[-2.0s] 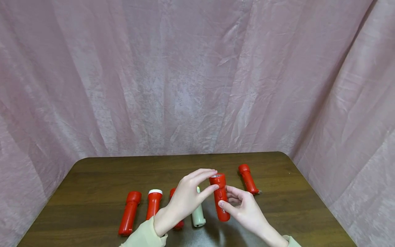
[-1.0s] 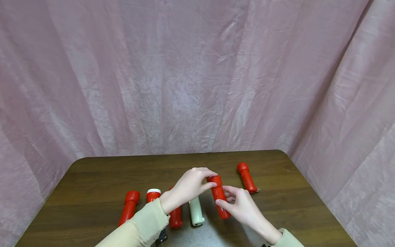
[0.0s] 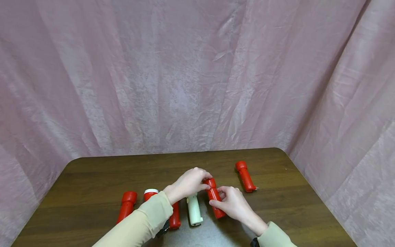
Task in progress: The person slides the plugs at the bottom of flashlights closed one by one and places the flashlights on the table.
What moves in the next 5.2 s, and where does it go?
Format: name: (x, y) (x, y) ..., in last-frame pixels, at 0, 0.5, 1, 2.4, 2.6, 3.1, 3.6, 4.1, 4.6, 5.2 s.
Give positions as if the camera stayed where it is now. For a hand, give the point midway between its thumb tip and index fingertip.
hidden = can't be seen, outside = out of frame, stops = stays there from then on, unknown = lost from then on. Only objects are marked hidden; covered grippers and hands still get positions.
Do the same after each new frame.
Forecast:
left hand: (209, 184) (207, 186) (205, 188) (205, 186) (203, 186) (203, 183) (203, 183) (206, 187) (211, 191) (218, 194)
right hand: (210, 197) (208, 200) (206, 201) (206, 202) (206, 202) (207, 197) (213, 190) (227, 181) (237, 175) (242, 171)

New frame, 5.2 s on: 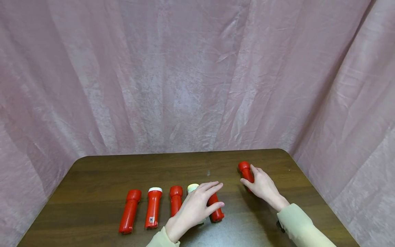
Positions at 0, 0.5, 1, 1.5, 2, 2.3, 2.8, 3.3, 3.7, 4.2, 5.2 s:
red flashlight: (248, 176) (248, 176) (248, 176) (248, 176) (248, 176) (245, 175) (240, 175) (238, 175) (238, 174) (235, 176) (232, 180)
left hand: (221, 193) (226, 194) (228, 195) (229, 196) (231, 196) (232, 195) (233, 192) (233, 192) (233, 192) (231, 192) (228, 196)
right hand: (244, 172) (244, 171) (243, 170) (241, 170) (242, 167) (240, 165) (235, 162) (233, 161) (235, 160) (235, 162) (231, 167)

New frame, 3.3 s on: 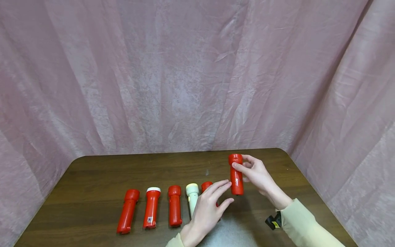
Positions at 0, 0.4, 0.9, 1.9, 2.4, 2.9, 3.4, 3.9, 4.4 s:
red flashlight: (236, 174) (236, 174) (233, 175) (231, 179) (230, 182) stops
left hand: (231, 191) (232, 191) (229, 191) (227, 196) (227, 199) stops
right hand: (232, 160) (233, 159) (233, 161) (230, 167) (228, 170) stops

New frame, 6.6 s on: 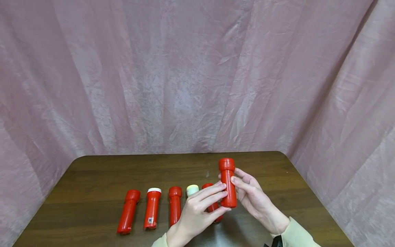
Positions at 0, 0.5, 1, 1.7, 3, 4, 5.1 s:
red flashlight: (228, 183) (228, 183) (227, 182) (226, 183) (226, 194) (232, 193) (231, 198)
left hand: (227, 200) (228, 200) (228, 200) (228, 200) (216, 177) (224, 177) (224, 184)
right hand: (225, 174) (226, 175) (226, 174) (224, 174) (224, 182) (227, 182) (226, 189)

